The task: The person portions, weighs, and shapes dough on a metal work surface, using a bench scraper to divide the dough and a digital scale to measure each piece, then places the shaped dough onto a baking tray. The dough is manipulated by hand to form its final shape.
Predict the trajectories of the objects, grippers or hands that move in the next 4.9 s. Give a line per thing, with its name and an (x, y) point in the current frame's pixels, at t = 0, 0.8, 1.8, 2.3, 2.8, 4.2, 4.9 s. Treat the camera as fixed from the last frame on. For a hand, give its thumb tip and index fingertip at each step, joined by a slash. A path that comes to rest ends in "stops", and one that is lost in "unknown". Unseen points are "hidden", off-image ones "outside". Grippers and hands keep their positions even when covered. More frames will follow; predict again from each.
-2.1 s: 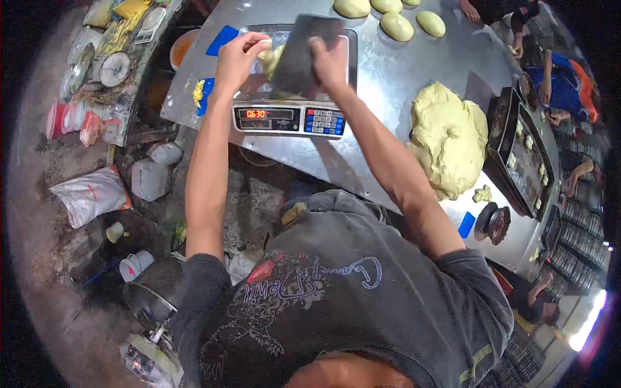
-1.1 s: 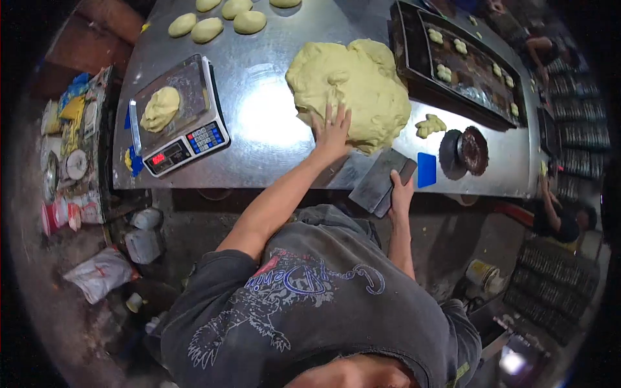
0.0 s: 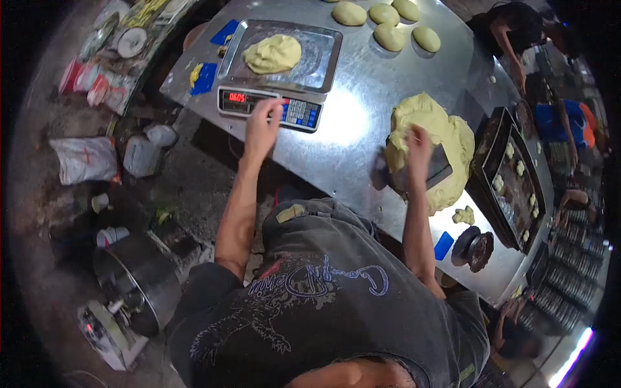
yellow dough portion: (273, 53) (274, 53) (354, 154) (348, 148) (321, 166) (389, 225) (364, 208)
left hand: (279, 107)/(281, 102) (277, 75)/(267, 73) (360, 134)/(352, 124) (250, 168)/(248, 158) (319, 138)/(326, 135) (460, 285)/(488, 219) (418, 203)/(416, 185)
right hand: (409, 133)/(411, 127) (286, 34)/(275, 41) (386, 149)/(370, 143) (346, 163)/(355, 158) (366, 150)/(348, 151) (412, 279)/(439, 248) (421, 185)/(380, 178)

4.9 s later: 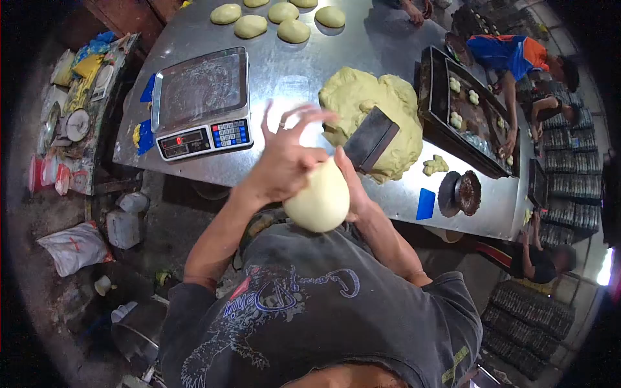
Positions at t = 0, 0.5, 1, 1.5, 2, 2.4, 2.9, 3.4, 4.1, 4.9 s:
metal bench scraper: (371, 139) (371, 139) (369, 139) (367, 135) (369, 129) (338, 106) (341, 124) (344, 143) (338, 136) (337, 141)
yellow dough portion: (317, 196) (342, 34) (333, 37) stops
yellow dough portion: hidden hidden hidden hidden hidden hidden hidden (342, 172) (322, 173) (198, 84)
left hand: (320, 160)/(329, 147) (189, 104)/(206, 108) (188, 121)/(202, 120) (313, 170)/(312, 166) (304, 159)/(301, 143) (354, 141)/(351, 129) (356, 142)/(348, 130) (345, 182)/(339, 165) (329, 163)/(324, 154) (234, 95)/(214, 66)
right hand: (342, 147)/(300, 158) (345, 40)/(337, 39) (384, 147)/(384, 154) (366, 143)/(386, 139) (370, 137)/(376, 127) (349, 115)/(350, 107) (337, 113)/(331, 102) (348, 143)/(349, 132) (342, 149)/(347, 139) (335, 135)/(349, 130)

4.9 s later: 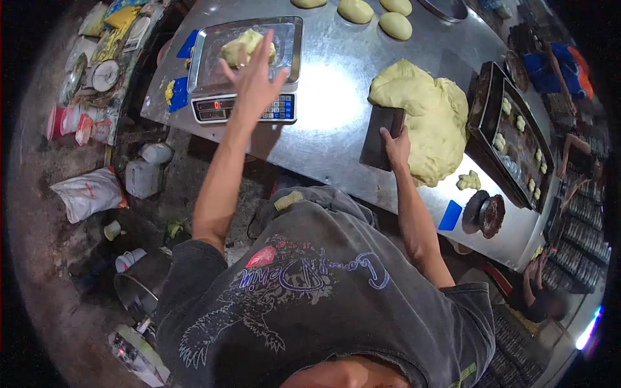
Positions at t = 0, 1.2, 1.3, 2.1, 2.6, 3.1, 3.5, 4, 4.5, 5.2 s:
metal bench scraper: (383, 136) (400, 155) (381, 146) (239, 112) (422, 193) (426, 194) (397, 138) (414, 158) (418, 210) (360, 159)
small dough scrap: hidden hidden hidden outside (419, 70) hidden hidden hidden (418, 139) (418, 139)
left hand: (288, 71)/(271, 36) (284, 90)/(291, 89) (266, 51)/(271, 46) outside (434, 107)/(415, 64) (371, 182)/(371, 176) (306, 167)/(310, 160) (284, 69)/(287, 65) (404, 141)/(403, 132) (306, 152)/(296, 146)
right hand: (383, 130)/(398, 127) (409, 148)/(410, 142) (389, 139)/(392, 133) (234, 108)/(241, 89) (431, 191)/(439, 188) (435, 191)/(440, 186) (406, 135)/(409, 126) (421, 153)/(428, 150) (428, 207)/(434, 204) (364, 155)/(367, 146)

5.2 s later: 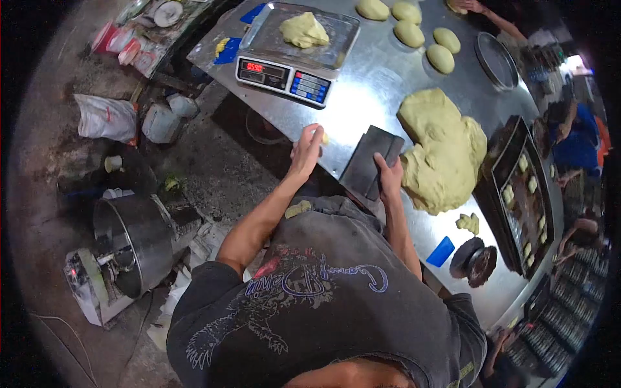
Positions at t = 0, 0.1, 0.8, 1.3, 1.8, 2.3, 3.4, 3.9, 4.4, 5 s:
metal bench scraper: (373, 160) (377, 158) (393, 170) (429, 227) (392, 181) (382, 152) (440, 180) stops
yellow dough portion: (305, 30) (305, 30) (305, 30) (305, 30) (305, 30) (305, 30) (305, 30) (304, 28) (330, 27) (365, 153)
small dough scrap: hidden hidden hidden hidden (399, 163) (318, 86) hidden hidden hidden hidden
left hand: (325, 130)/(317, 125) (311, 119)/(297, 109) (324, 70)/(320, 58) (420, 157)/(421, 148) (404, 162)/(402, 156) (320, 93)/(294, 65) (323, 93)/(327, 89) (289, 57)/(286, 48) (306, 54)/(298, 46) (350, 120)/(357, 122)
right hand: (378, 154)/(383, 149) (381, 149)/(386, 145) (403, 165)/(408, 167) (439, 227)/(442, 226) (396, 176)/(402, 169) (390, 145)/(394, 143) (424, 118)/(426, 114) (294, 47)/(292, 33) (355, 1)/(337, 7) (407, 148)/(393, 144)

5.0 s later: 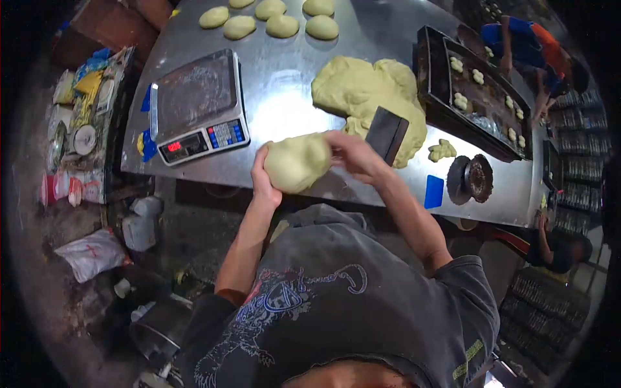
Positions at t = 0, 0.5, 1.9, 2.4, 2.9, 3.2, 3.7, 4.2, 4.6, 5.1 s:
metal bench scraper: (384, 137) (384, 137) (384, 137) (384, 137) (384, 137) (384, 137) (384, 137) (384, 137) (379, 141) (386, 151)
yellow dough portion: (297, 163) (324, 135) (366, 156) (324, 183) (293, 173) (254, 164) hidden hidden hidden hidden
left hand: (266, 146)/(274, 141) (228, 155)/(226, 146) (316, 137)/(335, 138) (282, 176)/(322, 134) (266, 135)/(308, 117) (240, 134)/(255, 137) (124, 134)/(140, 123) (180, 147)/(191, 144) (270, 135)/(278, 135) (363, 143)/(365, 142)
right hand: (324, 137)/(313, 140) (333, 103)/(320, 115) (383, 131)/(381, 136) (355, 177)/(317, 139) (279, 148)/(282, 145) (235, 134)/(239, 104) outside (330, 95)/(335, 97) (393, 134)/(399, 141) (392, 152)/(397, 145)

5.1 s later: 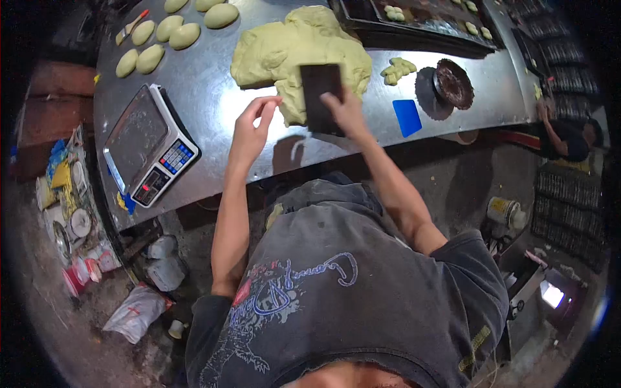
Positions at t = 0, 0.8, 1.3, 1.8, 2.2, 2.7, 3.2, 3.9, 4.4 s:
metal bench scraper: (323, 97) (274, 87) (248, 98) (282, 121) (227, 126) (351, 137) (380, 128) (295, 124) (272, 141)
yellow dough portion: hidden (293, 116) (269, 146) (270, 142) (172, 162) (133, 141) stops
left hand: (274, 104)/(280, 101) (288, 126)/(283, 117) (269, 157)/(251, 152) (246, 145)/(236, 140) (139, 171)/(149, 154) (116, 145)/(122, 140) (331, 106)/(327, 91) (185, 150)/(179, 144) (146, 146)/(139, 141)
right hand: (325, 96)/(331, 86) (279, 93)/(285, 83) (254, 103)/(261, 90) (283, 131)/(291, 120) (220, 123)/(226, 114) (354, 128)/(360, 126) (381, 121)/(388, 114) (287, 121)/(293, 106) (264, 136)/(270, 127)

